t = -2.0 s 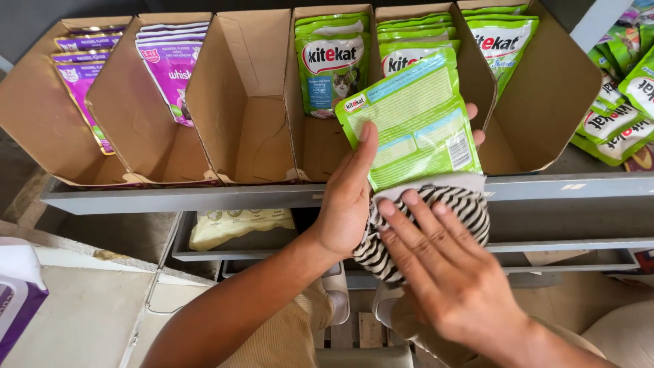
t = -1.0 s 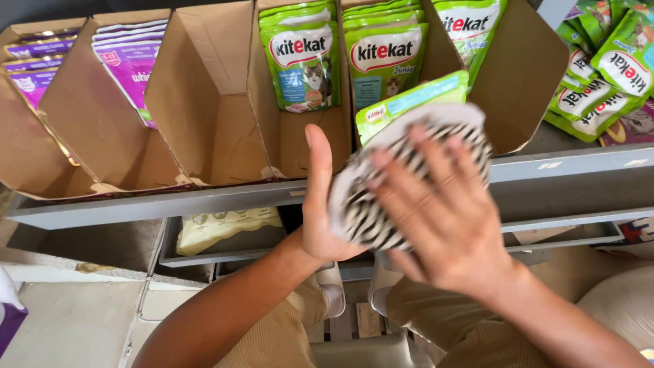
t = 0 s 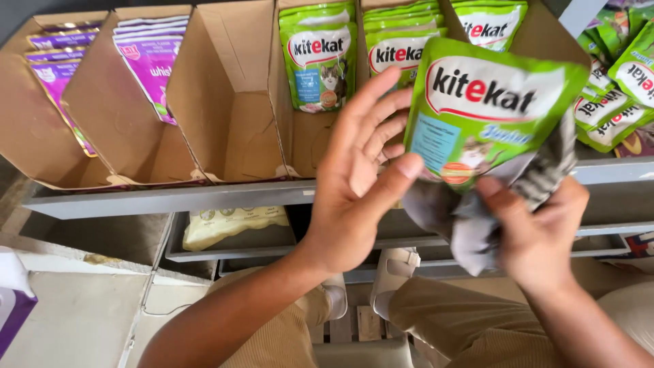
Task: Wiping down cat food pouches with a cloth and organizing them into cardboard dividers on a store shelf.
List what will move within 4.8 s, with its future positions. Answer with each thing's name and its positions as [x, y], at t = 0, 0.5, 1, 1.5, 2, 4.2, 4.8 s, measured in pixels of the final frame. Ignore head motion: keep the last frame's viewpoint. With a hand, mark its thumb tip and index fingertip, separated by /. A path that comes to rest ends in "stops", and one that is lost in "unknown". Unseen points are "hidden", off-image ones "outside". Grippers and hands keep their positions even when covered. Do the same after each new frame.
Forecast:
black and white striped cloth: [501, 199] [571, 162] [417, 180] [463, 141] [553, 104] [498, 218] [494, 215]
green Kitekat Junior pouch: [488, 112] [394, 140] [393, 123] [368, 127] [430, 179] [503, 20] [500, 63]
left hand: [419, 172]/[392, 72] [363, 119]/[430, 91] [338, 124]/[410, 108] [316, 102]/[398, 70] [371, 144]/[447, 132] outside outside
right hand: [486, 191]/[490, 157] [568, 217]/[611, 129] [409, 224]/[392, 180] [468, 192]/[453, 132] [557, 143]/[570, 64] [470, 226]/[452, 170] [466, 219]/[447, 166]

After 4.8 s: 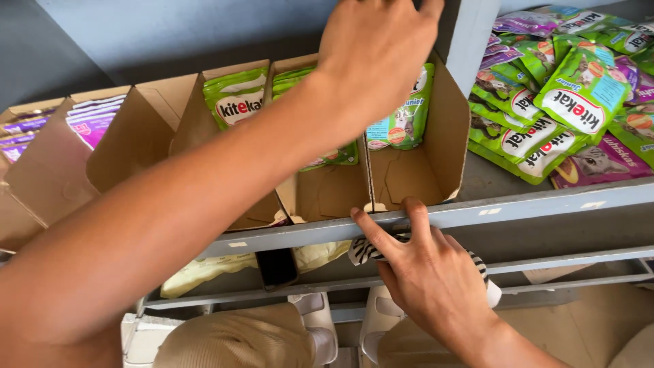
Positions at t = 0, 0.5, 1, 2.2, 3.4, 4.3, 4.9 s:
black and white striped cloth: [409, 254] [469, 269] [410, 253] [454, 260] [448, 284] [472, 279] [466, 275]
green Kitekat Junior pouch: [401, 110] [388, 103] [389, 100] [392, 94] [401, 95] stops
green Kitekat Junior pouch: [583, 90] [583, 90] [583, 90] [583, 90] [583, 90] [616, 140] [612, 141]
left hand: [391, 51]/[403, 37] [433, 183]/[416, 190] [426, 179]/[408, 144] [432, 150]/[415, 129] unknown
right hand: [388, 257]/[357, 208] [383, 260]/[383, 233] [381, 260]/[369, 217] [386, 262]/[383, 233] [385, 275]/[392, 263] [403, 260]/[399, 235] [387, 256]/[388, 235]

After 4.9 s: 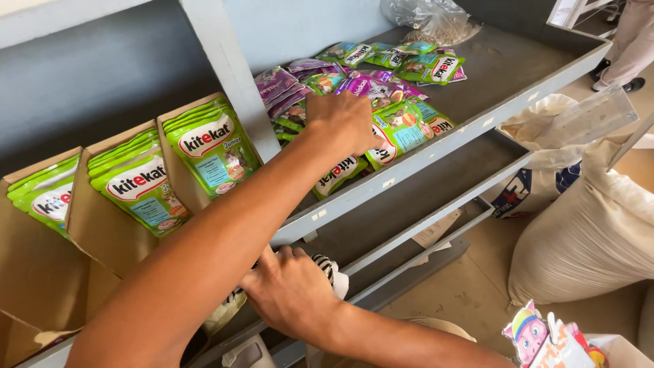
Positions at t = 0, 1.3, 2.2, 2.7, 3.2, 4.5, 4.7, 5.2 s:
black and white striped cloth: [325, 273] [332, 266] [251, 276] [297, 264] [277, 273] [203, 187] [119, 272] [98, 258]
green Kitekat Junior pouch: hidden hidden hidden hidden hidden [105, 220] [118, 220] [110, 226]
left hand: [383, 146]/[350, 136] [303, 194]/[303, 191] [361, 124]/[377, 126] [386, 108]/[415, 102] [384, 107]/[398, 93] [87, 251]/[104, 208] [101, 266]/[138, 225] [37, 276]/[105, 224]
right hand: [256, 284]/[250, 266] [262, 289]/[255, 265] [263, 286]/[243, 233] [270, 282]/[260, 237] [273, 286]/[251, 231] [212, 231]/[239, 202] [110, 320]/[113, 279] [99, 310]/[62, 251]

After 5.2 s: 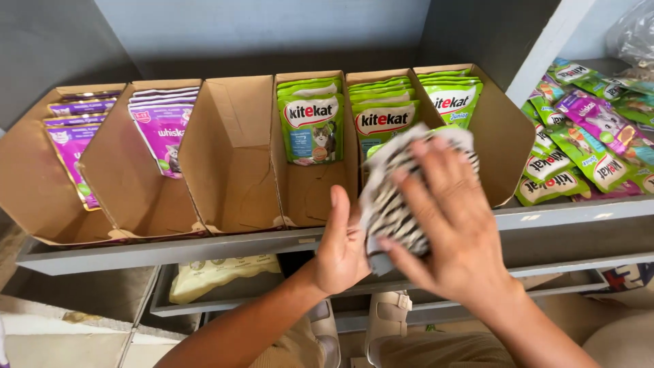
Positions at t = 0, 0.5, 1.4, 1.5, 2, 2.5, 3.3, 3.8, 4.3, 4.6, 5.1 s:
black and white striped cloth: [414, 194] [422, 201] [421, 196] [410, 207] [428, 190] [438, 186] [416, 215] [433, 204] [425, 212] [442, 196] [433, 214]
green Kitekat Junior pouch: [419, 169] [430, 151] [411, 155] [420, 158] [396, 166] [402, 184] [423, 169] [407, 185] [396, 187] [409, 196] [417, 184]
left hand: [339, 188]/[404, 164] [372, 211]/[386, 177] [358, 203]/[386, 171] [352, 193]/[404, 171] [354, 198]/[410, 178] [340, 190]/[412, 166] [349, 193]/[410, 181] [333, 186]/[408, 166] [329, 191]/[400, 169] [343, 192]/[417, 170] [352, 193]/[417, 178]
right hand: [381, 239]/[393, 176] [389, 247]/[402, 181] [386, 241]/[400, 183] [381, 259]/[387, 203] [391, 240]/[406, 181] [401, 230]/[421, 169] [385, 264]/[386, 199] [396, 255]/[408, 195] [396, 262]/[409, 198] [413, 247]/[429, 183] [410, 256]/[421, 187]

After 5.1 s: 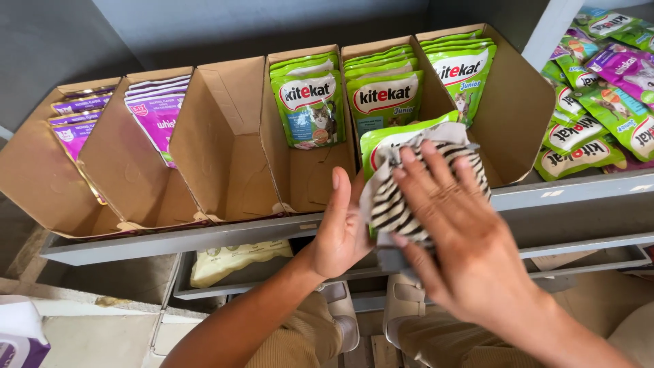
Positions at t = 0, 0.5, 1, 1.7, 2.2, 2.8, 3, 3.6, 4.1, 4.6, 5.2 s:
black and white striped cloth: [424, 189] [437, 173] [407, 197] [414, 181] [401, 213] [404, 215] [416, 200] [425, 188] [404, 216] [402, 207] [418, 190]
green Kitekat Junior pouch: [409, 158] [391, 159] [385, 152] [388, 156] [379, 151] [358, 145] [351, 143] [340, 141] [342, 139] [343, 139] [336, 142]
left hand: [340, 173]/[410, 152] [337, 172]/[394, 141] [333, 164]/[380, 144] [328, 160]/[401, 142] [338, 170]/[364, 145] [309, 157]/[347, 126] [305, 152]/[357, 119] [287, 148]/[340, 101] [283, 145]/[355, 100] [288, 150]/[347, 109] [284, 148]/[340, 107]
right hand: [402, 235]/[409, 160] [408, 240]/[403, 169] [391, 257]/[381, 191] [395, 245]/[384, 179] [384, 265]/[365, 205] [386, 265]/[367, 205] [393, 261]/[376, 199] [407, 251]/[388, 187] [399, 270]/[371, 214] [398, 253]/[382, 201] [402, 250]/[387, 191]

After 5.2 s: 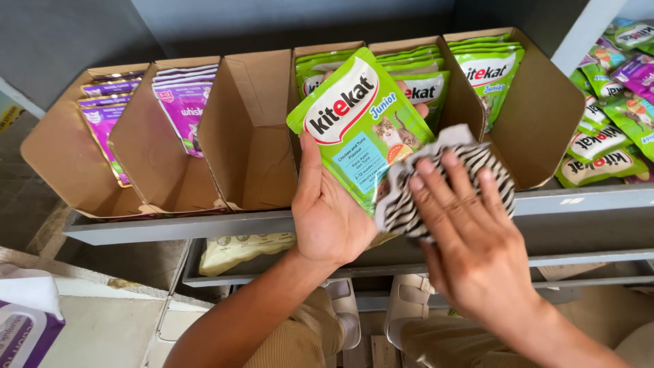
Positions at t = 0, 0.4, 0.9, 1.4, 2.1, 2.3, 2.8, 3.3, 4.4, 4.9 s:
black and white striped cloth: [445, 186] [435, 197] [435, 204] [440, 203] [435, 182] [466, 201] [506, 195] [453, 171] [426, 200] [442, 195]
green Kitekat Junior pouch: [363, 131] [370, 127] [380, 128] [442, 152] [431, 145] [441, 151] [424, 170] [416, 168] [426, 142] [428, 140]
left hand: [310, 134]/[369, 95] [315, 132]/[380, 94] [323, 134]/[382, 105] [374, 162]/[440, 148] [343, 169]/[435, 142] [396, 196]/[436, 110] [396, 165]/[429, 149] [333, 159]/[438, 152] [367, 163]/[416, 151] [348, 162]/[430, 149]
right hand: [422, 247]/[413, 185] [420, 252]/[409, 190] [426, 255]/[407, 197] [410, 245]/[407, 187] [391, 238]/[428, 147] [427, 217]/[462, 154] [485, 197]/[499, 189] [418, 212]/[436, 146] [401, 249]/[397, 183] [412, 232]/[422, 171]

